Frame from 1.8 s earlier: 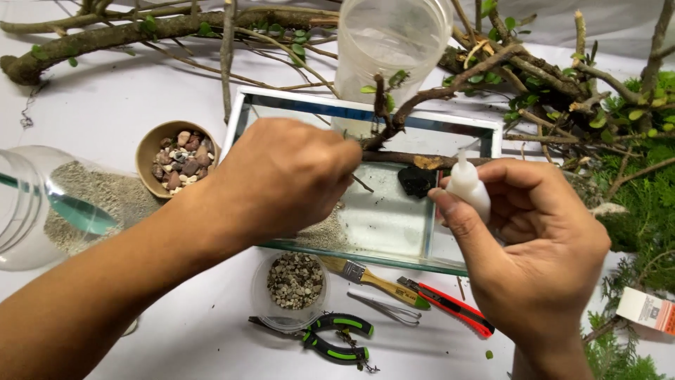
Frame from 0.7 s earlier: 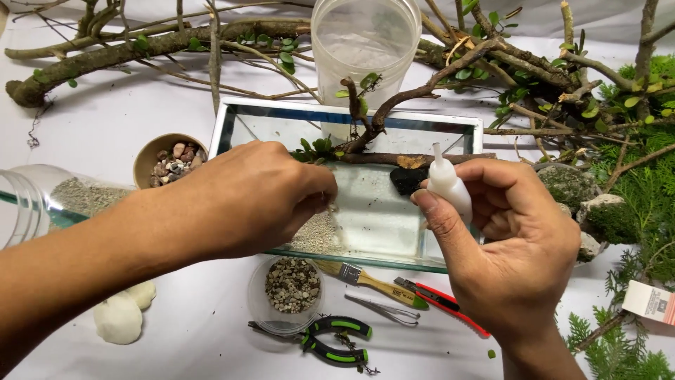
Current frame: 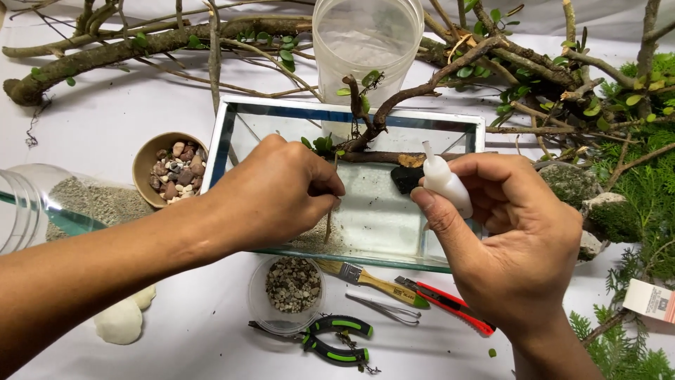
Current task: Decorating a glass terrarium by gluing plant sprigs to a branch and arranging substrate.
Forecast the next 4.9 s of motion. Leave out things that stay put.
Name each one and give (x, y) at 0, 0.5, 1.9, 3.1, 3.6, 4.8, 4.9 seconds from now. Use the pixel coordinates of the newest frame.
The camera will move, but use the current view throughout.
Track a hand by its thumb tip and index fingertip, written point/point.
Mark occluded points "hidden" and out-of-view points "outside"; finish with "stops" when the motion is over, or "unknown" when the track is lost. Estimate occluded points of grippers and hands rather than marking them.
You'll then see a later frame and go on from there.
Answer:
small white glue bottle: (445, 185) (415, 194) (363, 177) (356, 176) stops
thin short brown twig: (330, 214) (352, 184) hidden hidden hidden hidden hidden
left hand: (330, 197)/(343, 195) (329, 216)/(336, 185) (335, 223)/(328, 191) stops
right hand: (421, 195)/(447, 172) (392, 205)/(413, 186) (349, 182)/(355, 162) (342, 176)/(345, 160) (340, 177)/(339, 156) stops

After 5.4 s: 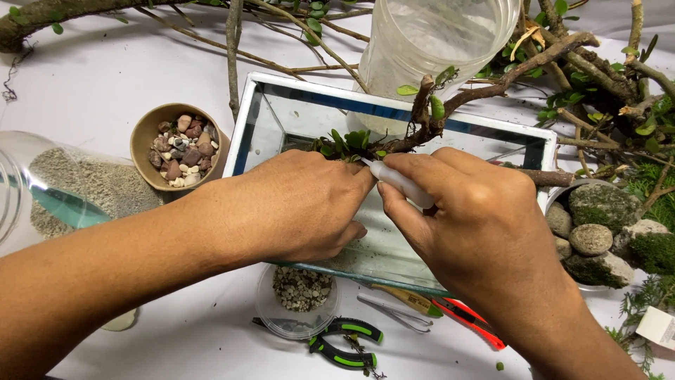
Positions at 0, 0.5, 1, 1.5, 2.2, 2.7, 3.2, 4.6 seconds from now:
thin short brown twig: hidden hidden hidden hidden (372, 201) (370, 200) (369, 199) (363, 181)
left hand: (361, 229)/(355, 190) (360, 227)/(356, 188) (353, 225)/(358, 194) (358, 225)/(356, 188) (354, 223)/(355, 197) (355, 226)/(352, 197) (355, 223)/(349, 197) (344, 215)/(328, 217)

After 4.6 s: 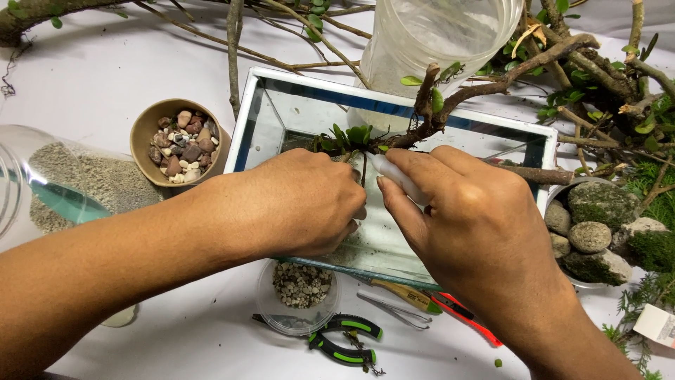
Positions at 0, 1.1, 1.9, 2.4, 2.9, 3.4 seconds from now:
small white glue bottle: (399, 177) (402, 178) (404, 179) (427, 180) (441, 176) (450, 176)
left hand: (344, 212)/(329, 213) (341, 193)/(317, 201) (359, 196)/(325, 195) (361, 195)/(321, 200) (367, 196)/(319, 198) (355, 204)/(318, 200)
right hand: (384, 181)/(388, 156) (384, 183)/(393, 154) (387, 178)/(392, 163) (405, 167)/(408, 157) (415, 162)/(426, 146) (416, 165)/(427, 144)

